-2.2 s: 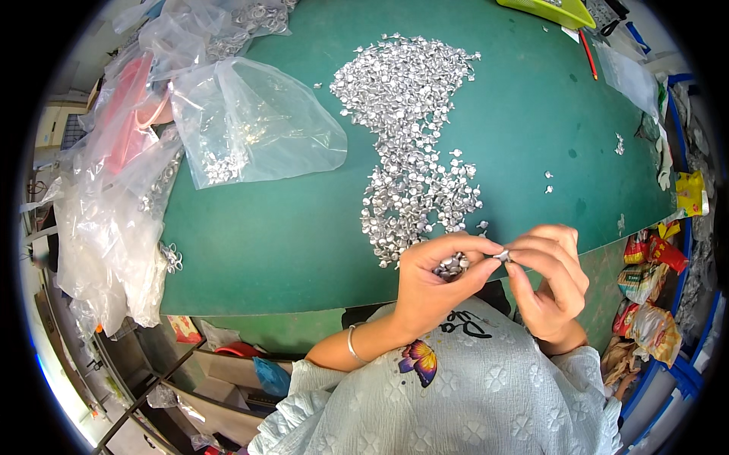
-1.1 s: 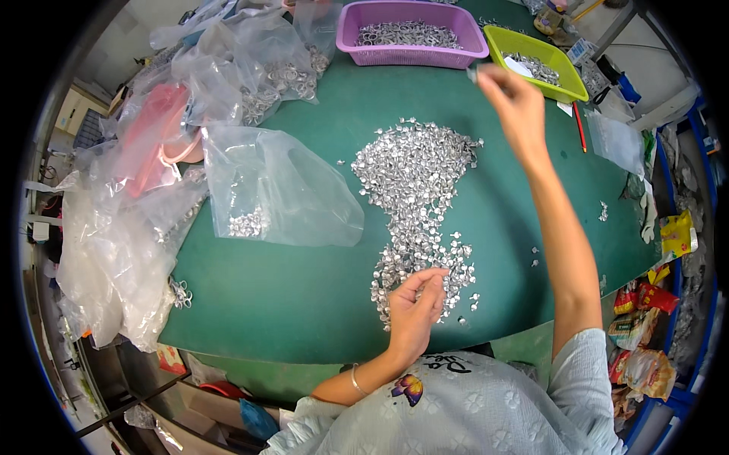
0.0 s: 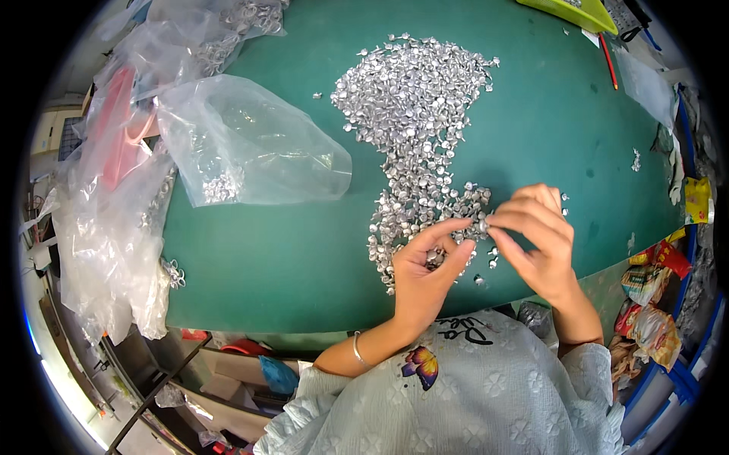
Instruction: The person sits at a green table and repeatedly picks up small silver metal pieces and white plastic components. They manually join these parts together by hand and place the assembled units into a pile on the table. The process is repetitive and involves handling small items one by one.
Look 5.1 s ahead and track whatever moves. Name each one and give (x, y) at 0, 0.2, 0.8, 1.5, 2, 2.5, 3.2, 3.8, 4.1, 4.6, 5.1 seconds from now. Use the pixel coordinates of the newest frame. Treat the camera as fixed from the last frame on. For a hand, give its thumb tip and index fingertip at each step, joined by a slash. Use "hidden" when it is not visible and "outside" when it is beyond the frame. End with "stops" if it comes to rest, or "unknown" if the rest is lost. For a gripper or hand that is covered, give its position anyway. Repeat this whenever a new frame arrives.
handful of small silver metal pieces: (435, 258) (443, 274) (449, 292) hidden hidden hidden (443, 274) (412, 267) (417, 273) (425, 284) (434, 295)
small silver metal piece: (483, 224) (487, 255) (491, 289) hidden hidden hidden hidden hidden hidden hidden hidden
small silver metal piece: hidden hidden hidden hidden hidden (470, 177) (491, 252) hidden hidden hidden hidden
small silver metal piece: hidden hidden hidden hidden hidden hidden hidden hidden hidden (473, 197) (484, 276)
left hand: (466, 245)/(467, 224) (480, 265)/(481, 243) (479, 283)/(478, 286) (461, 248)/(480, 253) (462, 250)/(479, 253) (457, 250)/(475, 252) (482, 264)/(481, 241) (441, 254)/(447, 243) (459, 275)/(461, 261) (458, 283)/(462, 274) (472, 288)/(475, 264)
right hand: (495, 231)/(496, 218) (500, 266)/(504, 251) (498, 285)/(502, 280) (495, 206)/(493, 196) (478, 191)/(478, 180) (481, 180)/(482, 177) (497, 247)/(504, 242) (472, 105)/(461, 76) (481, 265)/(477, 237) (479, 202)/(483, 196) (490, 277)/(492, 275)

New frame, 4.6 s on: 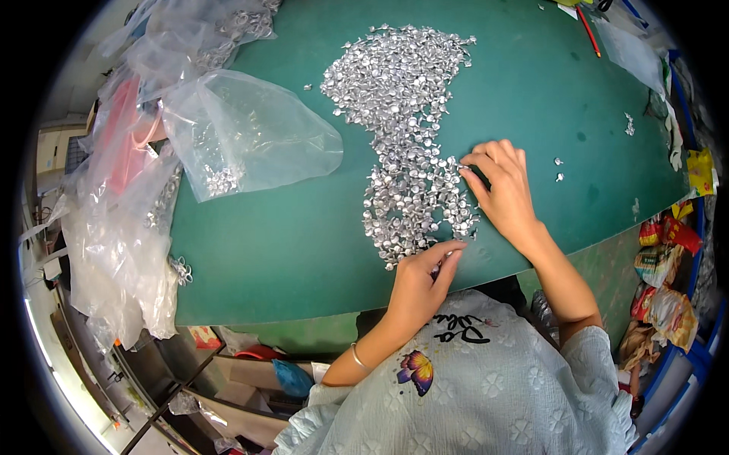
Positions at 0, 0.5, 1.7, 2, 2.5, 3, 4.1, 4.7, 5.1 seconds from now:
handful of small silver metal pieces: (420, 254) (429, 264) (443, 283) (448, 289) (458, 291) hidden hidden (451, 272) (455, 286)
small silver metal piece: (462, 168) (479, 240) (494, 270) (501, 277) (509, 286) hidden hidden hidden hidden
small silver metal piece: hidden hidden hidden hidden hidden hidden (510, 181) (501, 254) (505, 266)
left hand: (456, 255)/(460, 247) (468, 254)/(468, 229) (484, 279)/(489, 254) (489, 283)/(496, 261) (496, 290)/(509, 270) (428, 238)/(437, 224) unknown
right hand: (469, 173)/(472, 166) (485, 241)/(486, 239) (499, 276)/(503, 264) (502, 285)/(508, 271) (506, 293)/(518, 280) (478, 58)/(473, 49) (518, 185)/(519, 181) (505, 253)/(512, 246) (509, 270)/(517, 262)

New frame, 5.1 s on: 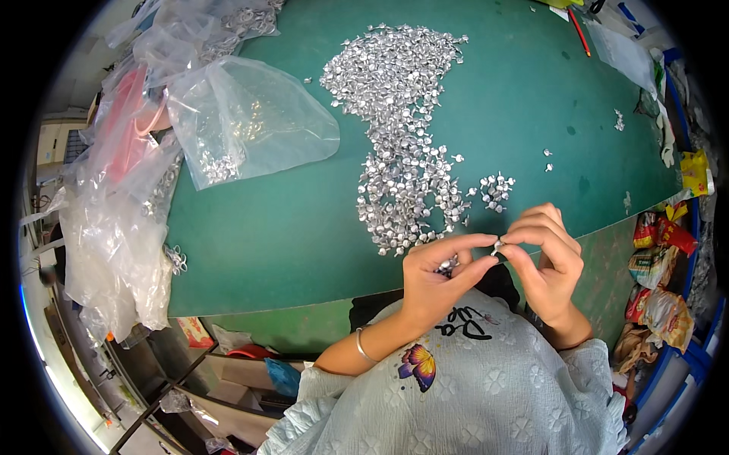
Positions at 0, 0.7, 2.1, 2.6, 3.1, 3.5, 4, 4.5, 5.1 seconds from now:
handful of small silver metal pieces: (448, 266) (450, 280) (465, 265) (459, 262) (454, 259) (451, 257) (458, 247) (471, 271) (483, 292)
small silver metal piece: (497, 246) (506, 270) hidden hidden hidden hidden hidden hidden hidden
small silver metal piece: hidden hidden hidden hidden hidden (494, 183) (499, 214) (513, 252) (530, 279)
left hand: (488, 261)/(490, 237) (490, 273)/(496, 261) (488, 260)/(495, 263) (468, 249)/(480, 253) (475, 245)/(488, 254) (475, 247)/(486, 252) (490, 240)/(489, 224) (505, 259)/(508, 248) (517, 289)/(524, 275)
right hand: (500, 248)/(508, 240) (504, 271)/(515, 261) (497, 265)/(506, 259) (507, 192)/(505, 176) (503, 188)/(505, 178) (502, 187)/(507, 183) (510, 215)/(516, 210) (517, 257)/(524, 247) (533, 288)/(543, 275)

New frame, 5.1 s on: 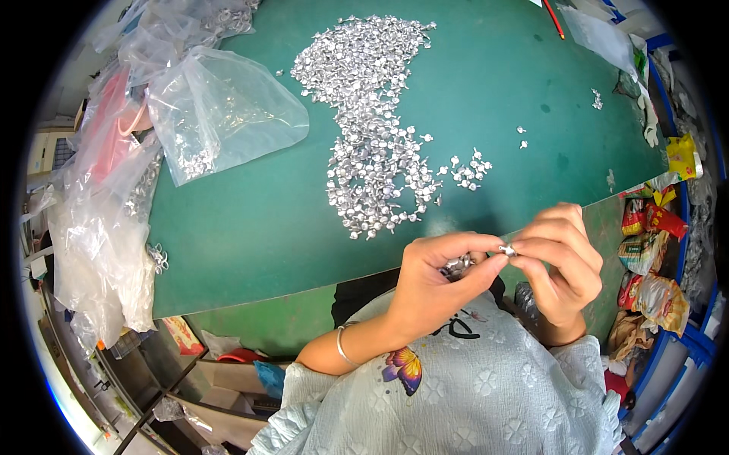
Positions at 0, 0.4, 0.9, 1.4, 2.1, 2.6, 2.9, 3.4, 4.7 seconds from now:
handful of small silver metal pieces: (457, 267) (448, 252) (442, 259) (448, 263) (448, 244) (447, 248) (449, 253) (443, 230) (471, 262)
small silver metal piece: (507, 249) (570, 141) (596, 107) hidden hidden hidden hidden hidden hidden
small silver metal piece: hidden hidden hidden (483, 167) (487, 231) (482, 241) hidden hidden hidden
small silver metal piece: hidden hidden hidden hidden hidden hidden hidden (484, 199) (523, 252)
left hand: (494, 262)/(501, 246) (483, 244)/(488, 236) (470, 250)/(476, 244) (471, 253)/(476, 247) (478, 235)/(482, 222) (474, 240)/(475, 237) (455, 229)/(456, 237) (466, 222)/(472, 215) (508, 258)/(515, 247)
right hand: (511, 257)/(520, 242) (580, 148)/(581, 148) (590, 117)/(593, 113) (491, 172)/(494, 164) (487, 236)/(494, 222) (485, 243)/(491, 235) (492, 201)/(496, 196) (491, 205)/(495, 196) (517, 257)/(529, 248)

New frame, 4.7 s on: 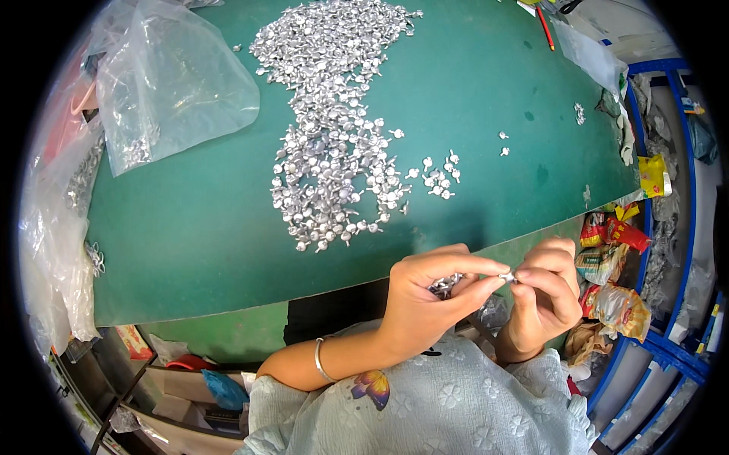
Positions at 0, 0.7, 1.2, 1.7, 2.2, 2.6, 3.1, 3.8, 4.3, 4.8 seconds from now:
handful of small silver metal pieces: (445, 286) (441, 274) (423, 260) (422, 261) (415, 258) (419, 264) (426, 269) (407, 257) (407, 257) (399, 250)
small silver metal piece: (508, 276) (503, 258) (577, 124) hidden hidden hidden hidden hidden hidden hidden
small silver metal piece: hidden hidden hidden (447, 170) (459, 231) (468, 247) (474, 258) (577, 130) hidden hidden
left hand: (488, 282)/(499, 269) (482, 266)/(488, 254) (459, 256)/(463, 246) (456, 255)/(459, 246) (451, 247)/(454, 220) (458, 258)/(465, 237) (465, 266)/(474, 247) (442, 249)/(448, 234) (438, 248)/(443, 238) (436, 240)/(436, 220)
right hand: (501, 281)/(516, 272) (509, 253)/(519, 246) (581, 129)/(584, 128) (459, 184)/(464, 174) (464, 231)/(472, 225) (466, 256)/(479, 241) (473, 265)/(486, 252) (577, 131)/(580, 134) (468, 172)/(472, 157) (470, 210)/(469, 198)

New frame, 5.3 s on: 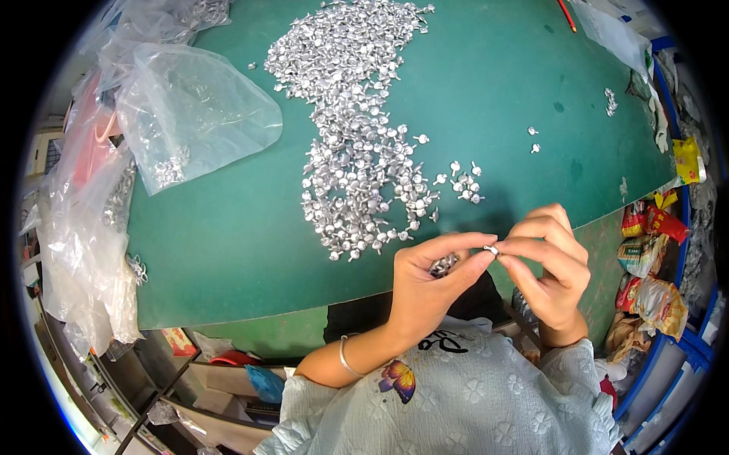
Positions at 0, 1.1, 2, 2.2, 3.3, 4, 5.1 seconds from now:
handful of small silver metal pieces: (443, 265) (422, 254) (427, 265) (427, 268) (441, 270) (439, 259) (423, 262)
small silver metal piece: hidden hidden (474, 198) (474, 198) (473, 196) (475, 243) (567, 147)
left hand: (484, 257)/(489, 237) (454, 243)/(458, 231) (467, 254)/(470, 237) (468, 258)/(472, 240) (446, 227)/(468, 242) (473, 256)/(475, 237) (458, 255)/(460, 238)
right hand: (501, 259)/(504, 245) (505, 176)/(509, 166) (484, 252)/(486, 238) (485, 254)/(490, 241) (484, 202)/(488, 195) (481, 242)/(486, 244) (575, 156)/(579, 154)

